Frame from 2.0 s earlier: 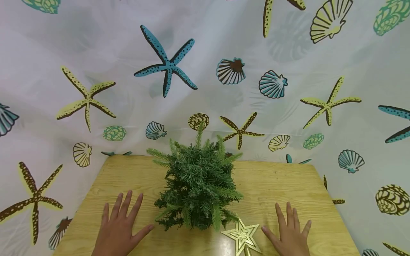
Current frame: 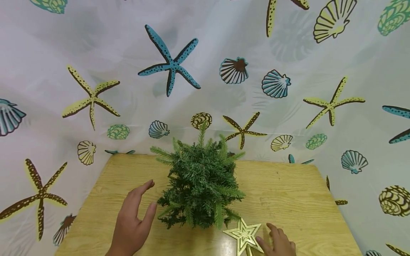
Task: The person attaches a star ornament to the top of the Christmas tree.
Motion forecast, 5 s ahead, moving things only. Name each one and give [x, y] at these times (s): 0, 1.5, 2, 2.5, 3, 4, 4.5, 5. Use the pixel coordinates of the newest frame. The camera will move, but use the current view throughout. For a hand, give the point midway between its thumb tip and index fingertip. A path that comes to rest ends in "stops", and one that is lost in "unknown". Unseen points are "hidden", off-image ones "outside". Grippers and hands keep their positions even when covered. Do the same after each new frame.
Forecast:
left hand: [150, 183] [153, 155] [154, 144] [167, 139] [181, 134] [190, 151] [191, 156] [190, 159]
right hand: [245, 219] [243, 227] [237, 230] [234, 231] [234, 232] [235, 231] [237, 235] [238, 236]

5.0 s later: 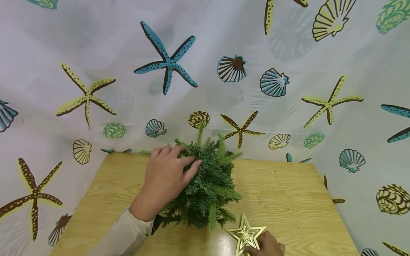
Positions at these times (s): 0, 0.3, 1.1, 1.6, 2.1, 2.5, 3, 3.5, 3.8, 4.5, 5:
gold star tree topper: [246, 235] [246, 235] [253, 219] [264, 195] [267, 179] [270, 174] [266, 161] [262, 145] [254, 138] [232, 128] [210, 127]
right hand: [236, 235] [239, 234] [244, 221] [251, 202] [254, 187] [254, 182] [251, 171] [246, 158] [242, 154] [222, 145] [202, 142]

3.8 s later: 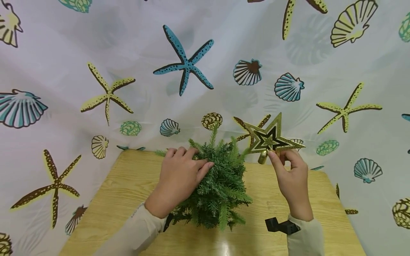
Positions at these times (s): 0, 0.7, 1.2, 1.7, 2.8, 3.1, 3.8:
gold star tree topper: [268, 140] [247, 129] [225, 127] [215, 124] [212, 133] stops
right hand: [256, 156] [236, 145] [216, 142] [208, 139] [208, 147] stops

